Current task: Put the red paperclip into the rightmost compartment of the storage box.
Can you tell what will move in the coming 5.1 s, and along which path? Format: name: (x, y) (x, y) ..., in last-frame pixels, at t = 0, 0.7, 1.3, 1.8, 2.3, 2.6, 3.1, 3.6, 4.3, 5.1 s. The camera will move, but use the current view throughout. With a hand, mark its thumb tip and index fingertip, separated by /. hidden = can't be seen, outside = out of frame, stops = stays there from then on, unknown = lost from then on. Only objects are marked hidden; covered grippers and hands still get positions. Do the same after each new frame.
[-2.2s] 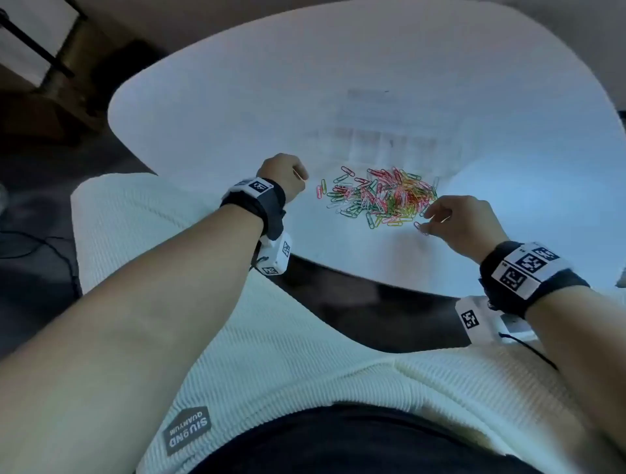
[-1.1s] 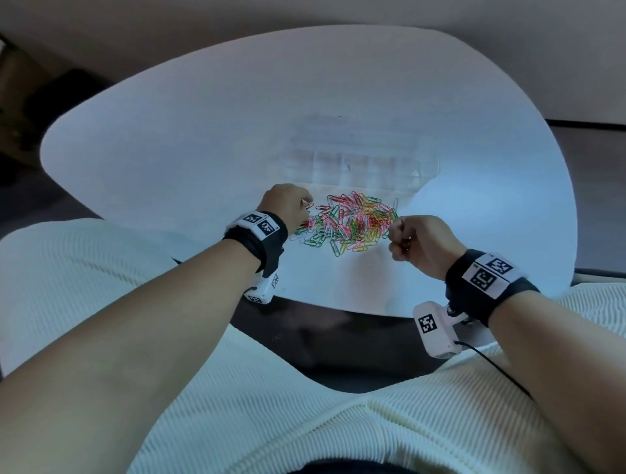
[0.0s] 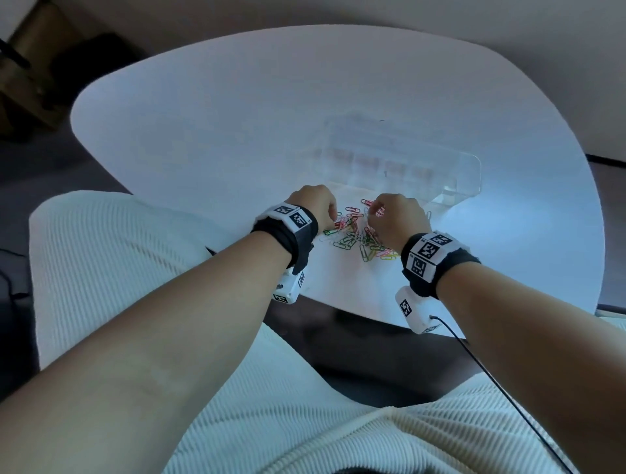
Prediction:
red paperclips: hidden hidden hidden (465, 184) (482, 185) (491, 186) (506, 187) (449, 182) stops
left hand: (330, 221)/(336, 220) (328, 213)/(336, 211) (339, 219)/(347, 216) (355, 202)/(351, 209) (424, 176)/(444, 176) (435, 176)/(431, 187) (462, 174)/(475, 155) (404, 203)/(413, 199) (346, 248)/(345, 246) (341, 243)/(353, 239)
right hand: (373, 215)/(367, 216) (373, 213)/(371, 220) (483, 211)/(493, 210) (482, 177)/(502, 198) (492, 187)/(492, 189) (503, 156)/(495, 164) (538, 137)/(520, 150) (460, 195)/(456, 201) (423, 246)/(414, 243) (429, 247)/(431, 250)

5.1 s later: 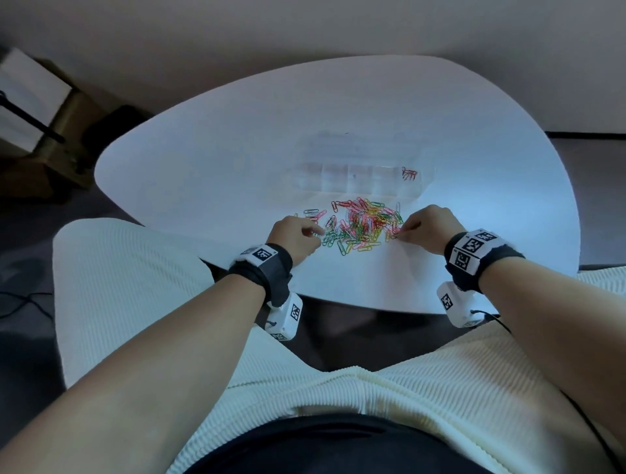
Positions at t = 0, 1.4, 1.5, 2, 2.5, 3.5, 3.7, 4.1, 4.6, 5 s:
green paperclips: hidden hidden hidden hidden hidden (350, 252) (347, 252) (367, 228) (397, 193) (401, 173)
left hand: (314, 239)/(325, 235) (335, 231)/(332, 231) (336, 232)/(331, 231) (327, 233)/(329, 237) (320, 210)/(322, 216) (325, 205)/(317, 204) (322, 204)/(316, 199) (323, 216)/(333, 221) (342, 192)/(347, 195) (372, 139)/(376, 144)
right hand: (399, 234)/(402, 237) (393, 248)/(400, 248) (388, 237)/(393, 238) (390, 221)/(396, 222) (351, 228)/(346, 239) (353, 251)/(356, 248) (352, 246)/(357, 252) (349, 257)/(361, 256) (397, 192)/(401, 182) (413, 129)/(390, 153)

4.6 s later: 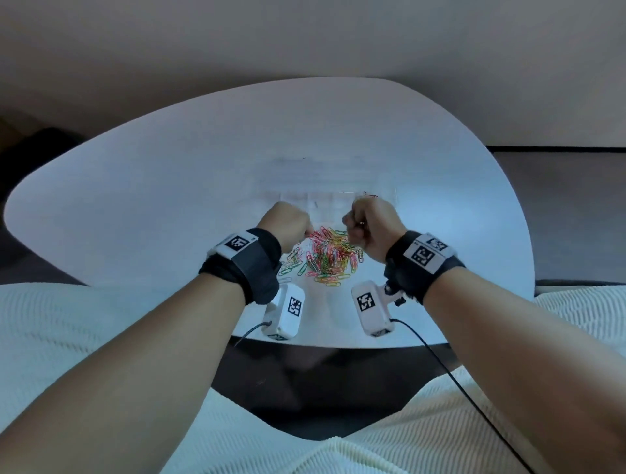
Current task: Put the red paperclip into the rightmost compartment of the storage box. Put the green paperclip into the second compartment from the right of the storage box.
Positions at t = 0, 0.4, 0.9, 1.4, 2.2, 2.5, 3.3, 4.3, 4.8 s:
green paperclips: (360, 224) (363, 201) (348, 203) stops
left hand: (303, 227)/(309, 231) (330, 170)/(335, 175) (351, 168)/(356, 175) (284, 237)/(285, 234) (285, 260)/(289, 257) (285, 256)/(295, 255) (287, 257)/(270, 260) (288, 249)/(281, 255) (281, 202)/(285, 180)
right hand: (360, 225)/(364, 215) (371, 158)/(350, 182) (394, 158)/(379, 168) (385, 232)/(357, 225) (378, 246)/(376, 233) (363, 253)/(360, 250) (316, 265)/(322, 265) (372, 228)/(381, 232) (340, 207)/(341, 203)

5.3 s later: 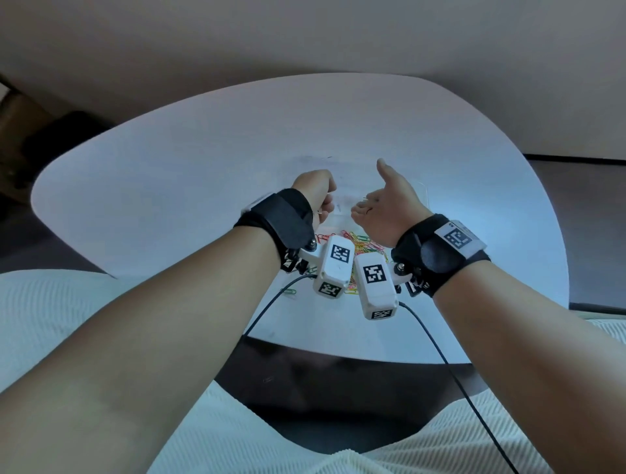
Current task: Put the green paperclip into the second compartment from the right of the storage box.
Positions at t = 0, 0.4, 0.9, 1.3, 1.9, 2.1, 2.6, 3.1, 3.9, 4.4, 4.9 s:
left hand: (330, 191)/(334, 190) (358, 168)/(358, 178) (323, 243)/(329, 241) (294, 291)/(299, 280) (296, 276)/(303, 270) (297, 273)/(305, 268) (297, 254)/(304, 262) (304, 272)/(304, 273) (296, 256)/(304, 272) (315, 270)/(316, 264) (314, 266)/(311, 270)
right hand: (372, 162)/(357, 197) (418, 168)/(405, 189) (385, 232)/(381, 236) (390, 267)/(392, 256) (389, 269)/(386, 268) (385, 270)/(390, 272) (393, 258)/(394, 270) (353, 274)/(346, 279) (351, 272)/(345, 271) (353, 271)/(348, 273) (368, 260)/(376, 264)

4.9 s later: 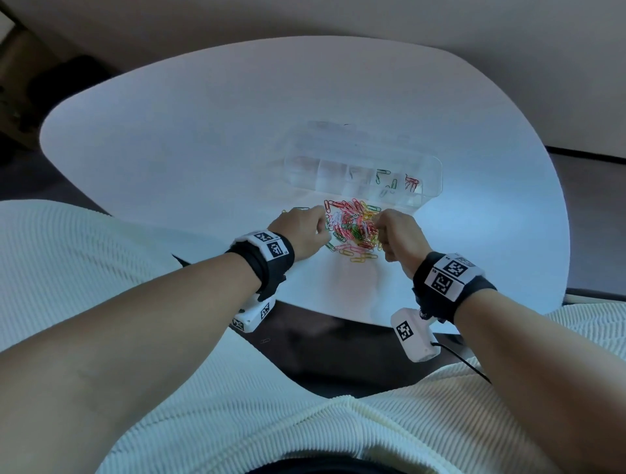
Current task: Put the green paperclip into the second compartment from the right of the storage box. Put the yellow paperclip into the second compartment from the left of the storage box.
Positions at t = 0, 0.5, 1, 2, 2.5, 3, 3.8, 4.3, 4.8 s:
green paperclips: hidden (402, 204) (401, 179) (387, 178) stops
green paperclips: hidden hidden hidden hidden (330, 245) (337, 254) (342, 263) (371, 231) hidden
left hand: (324, 229)/(319, 233) (349, 187)/(335, 192) (355, 164)/(361, 166) (380, 145)/(387, 152) (303, 237)/(309, 232) (303, 231)/(306, 225) (308, 220)/(312, 216) (286, 194)/(289, 194) (298, 179)/(291, 191)
right hand: (378, 227)/(385, 231) (396, 181)/(402, 183) (434, 125)/(411, 145) (428, 150)/(419, 152) (338, 245)/(334, 231) (340, 254)/(334, 252) (342, 265)/(356, 266) (362, 230)/(370, 233) (358, 236)/(360, 229)

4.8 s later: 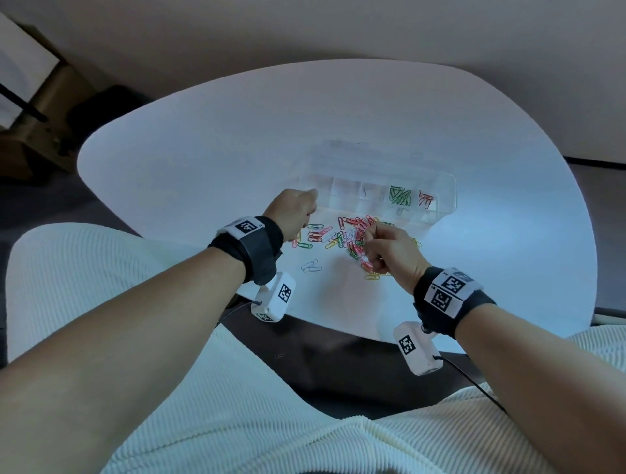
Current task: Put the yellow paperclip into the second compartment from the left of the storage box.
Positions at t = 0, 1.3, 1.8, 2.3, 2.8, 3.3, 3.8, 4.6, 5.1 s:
green paperclips: hidden hidden (396, 226) (428, 214) (419, 195) (401, 196) stops
green paperclips: hidden hidden hidden (318, 224) (355, 203) (400, 195) stops
left hand: (312, 198)/(305, 211) (311, 216)/(307, 229) (324, 218)/(318, 215) (333, 206)/(332, 213) (376, 187)/(380, 193) (410, 164)/(402, 177) (374, 190)/(384, 189) (322, 229)/(317, 225) (317, 233)/(316, 220)
right hand: (371, 253)/(374, 246) (382, 228)/(389, 240) (382, 212)/(395, 219) (425, 179)/(421, 195) (436, 161)/(420, 184) (469, 155)/(447, 173) (429, 171)/(419, 174) (368, 242)/(361, 236) (380, 230)/(380, 227)

